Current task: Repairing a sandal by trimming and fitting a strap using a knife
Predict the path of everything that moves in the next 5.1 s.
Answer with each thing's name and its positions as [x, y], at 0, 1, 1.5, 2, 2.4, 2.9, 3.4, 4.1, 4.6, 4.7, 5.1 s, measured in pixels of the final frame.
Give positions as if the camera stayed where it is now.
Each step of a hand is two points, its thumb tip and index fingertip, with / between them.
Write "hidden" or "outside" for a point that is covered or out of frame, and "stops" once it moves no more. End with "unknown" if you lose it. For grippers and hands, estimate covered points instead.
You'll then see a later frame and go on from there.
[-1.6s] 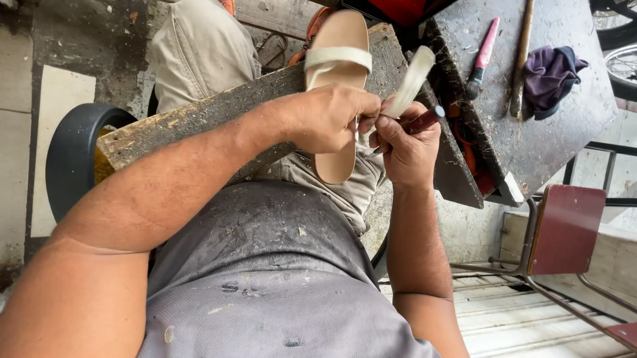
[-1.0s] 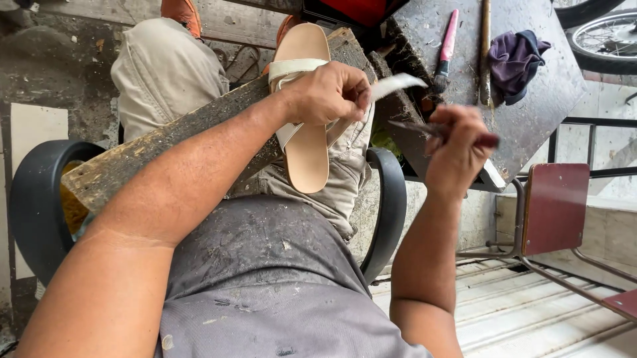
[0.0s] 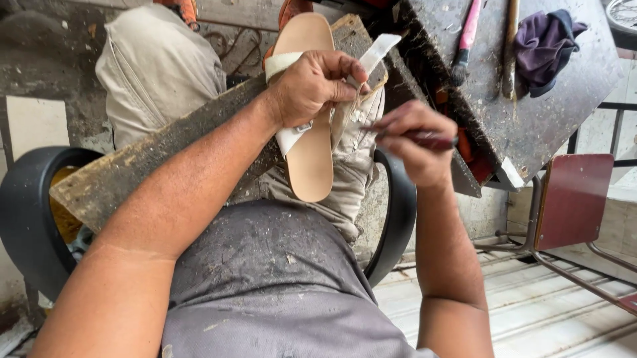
tan sandal with white straps: [308, 127] [308, 128] [310, 127] [310, 127] [311, 123] [319, 112] [319, 105] [315, 99] stops
knife with dark red handle: [416, 137] [418, 120] [410, 129] [402, 154] [409, 144] [444, 111] [461, 110] [456, 87] [485, 71] [482, 61] [454, 86]
left hand: [358, 94]/[364, 81] [351, 89]/[350, 74] [350, 85]/[348, 72] [350, 84]/[349, 71] [347, 78]/[353, 60] [373, 43]/[375, 26] [365, 44]/[372, 21] [361, 48]/[365, 14] [363, 32]/[363, 19] [361, 32]/[361, 20] [355, 21]/[355, 9]
right hand: [381, 141]/[388, 133] [384, 130]/[388, 120] [371, 134]/[381, 122] [368, 153]/[378, 150] [373, 142]/[382, 139] [413, 113]/[430, 102] [415, 111]/[429, 102] [420, 91]/[441, 79] [440, 77]/[464, 67] [444, 64]/[470, 56] [418, 96]/[435, 80]

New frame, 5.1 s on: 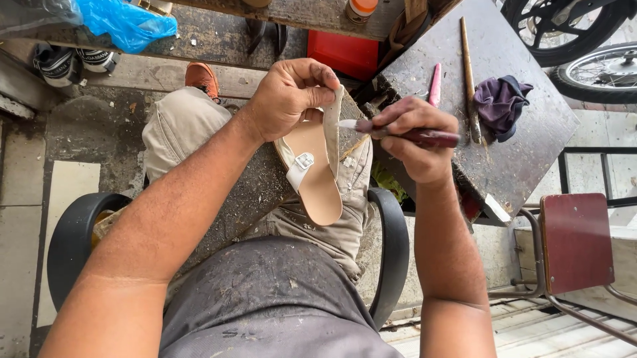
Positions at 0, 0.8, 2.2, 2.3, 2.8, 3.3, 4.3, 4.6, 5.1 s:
tan sandal with white straps: [309, 147] [304, 153] [305, 150] [305, 149] [297, 153] [284, 169] [292, 159] [294, 158] [299, 160]
knife with dark red handle: [406, 133] [347, 157] [325, 187] [325, 188] [328, 185] [312, 153] [339, 223] [331, 275] [344, 245]
left hand: [336, 94]/[334, 87] [300, 108]/[300, 94] [298, 183]/[294, 179] [297, 185]/[290, 182] [238, 187]/[236, 182] [247, 187]/[232, 175] [255, 212]/[251, 214] [259, 216]/[253, 221] [258, 220]/[231, 204]
right hand: [382, 141]/[391, 129] [334, 163]/[330, 152] [317, 178]/[310, 175] [318, 180]/[310, 176] [306, 191]/[308, 173] [281, 156]/[280, 147] [313, 224]/[320, 217] [301, 266]/[308, 262] [310, 241]/[317, 244]

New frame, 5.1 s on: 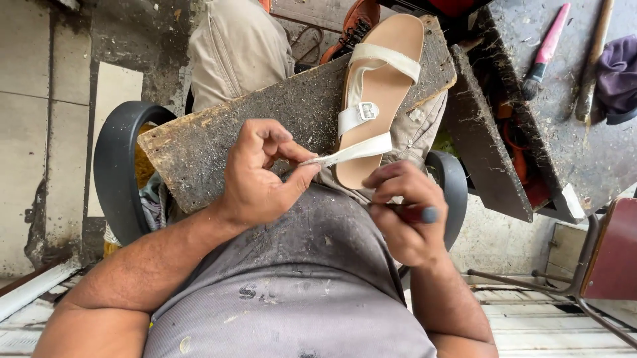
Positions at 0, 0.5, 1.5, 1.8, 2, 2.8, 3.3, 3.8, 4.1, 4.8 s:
knife with dark red handle: [410, 212] [365, 163] [387, 177] [441, 199] [407, 216] [397, 265] [397, 269] [454, 196] [383, 123] [397, 107]
left hand: [312, 163]/[287, 139] [313, 164]/[284, 135] [321, 212]/[322, 216] [322, 212]/[322, 216] [323, 206]/[318, 212] [324, 185]/[306, 179] [323, 191]/[312, 185] [295, 110]/[290, 97] [304, 98]/[301, 78] [347, 111]/[329, 39]
right hand: [370, 199]/[378, 204] [324, 162]/[344, 161] [344, 174]/[360, 163] [479, 200]/[429, 175] [390, 222]/[395, 212] [367, 259]/[377, 255] [372, 271]/[382, 265] [400, 186]/[411, 190] [335, 136]/[346, 98] [361, 124]/[367, 110]

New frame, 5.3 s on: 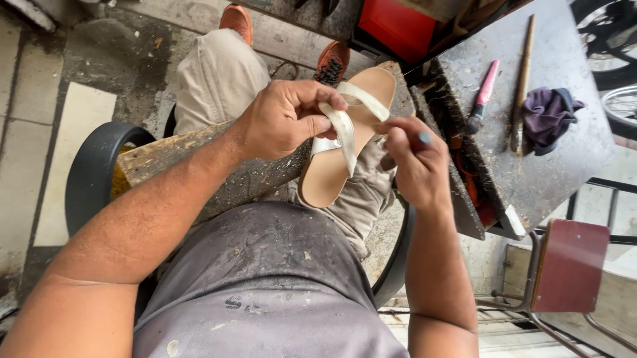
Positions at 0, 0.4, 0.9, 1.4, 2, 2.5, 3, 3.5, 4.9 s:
tan sandal with white straps: [345, 137] [346, 143] [345, 139] [348, 133] [348, 132] [350, 135] [350, 135] [343, 143] [297, 201]
knife with dark red handle: [421, 140] [445, 180] [415, 189] [434, 192] [424, 183] [374, 201] [429, 221] [391, 189] [350, 220]
left hand: [333, 121]/[344, 110] [378, 114]/[382, 113] [365, 109]/[365, 111] [272, 180]/[279, 171] [287, 168]/[296, 151] [289, 198]/[305, 190] [273, 176]/[290, 170] [313, 190]/[309, 143] [301, 176]/[303, 174]
right hand: [393, 129]/[377, 129] [423, 191]/[441, 177] [388, 187]/[396, 186] [414, 193]/[427, 188] [408, 181]/[428, 183] [360, 197]/[374, 197] [399, 208]/[405, 211] [371, 177]/[363, 176] [321, 214]/[331, 211]

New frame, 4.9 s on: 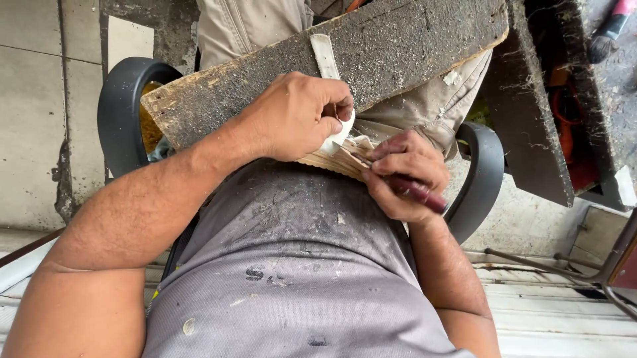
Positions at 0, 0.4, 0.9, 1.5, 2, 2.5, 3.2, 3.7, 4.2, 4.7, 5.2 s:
tan sandal with white straps: [333, 154] [333, 155] [335, 157] [339, 158] [345, 160] [300, 125] [350, 48] [347, 26] [344, 113] stops
knife with dark red handle: [398, 182] [394, 188] [439, 178] [413, 171] [479, 185] [470, 106] [458, 118] [399, 133] [426, 147] [515, 102] [457, 56]
left hand: [340, 124]/[342, 121] [346, 132]/[346, 123] [341, 128]/[349, 123] [338, 135]/[348, 125] [344, 148]/[367, 140] [281, 114]/[329, 68] [363, 82]/[375, 11] [359, 92]/[346, 83] [383, 76]/[395, 24] [363, 34]/[402, 14] [364, 52]/[369, 47]
right hand: [362, 172]/[374, 169] [356, 176]/[366, 177] [398, 164]/[411, 162] [393, 161]/[402, 159] [450, 176]/[439, 161] [459, 116]/[469, 90] [435, 121]/[453, 103] [395, 130]/[398, 97] [406, 151]/[442, 97] [500, 93]/[477, 84] [402, 68]/[409, 51]

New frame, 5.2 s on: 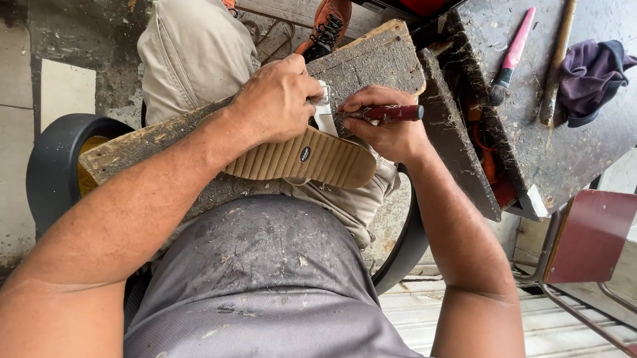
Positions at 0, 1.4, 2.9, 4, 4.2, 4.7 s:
tan sandal with white straps: [294, 156] [276, 167] [274, 178] stops
knife with dark red handle: [386, 113] [375, 176] [355, 141] [378, 152] [363, 144] [366, 135]
left hand: [308, 107]/[313, 102] [308, 143]/[304, 131] [289, 137]/[286, 122] [305, 115]/[299, 116] [309, 118]/[294, 104] [313, 116]/[284, 65]
right hand: [341, 123]/[346, 109] [343, 160]/[351, 157] [309, 150]/[315, 144] [329, 151]/[341, 143] [316, 143]/[326, 137] [318, 140]/[325, 133]

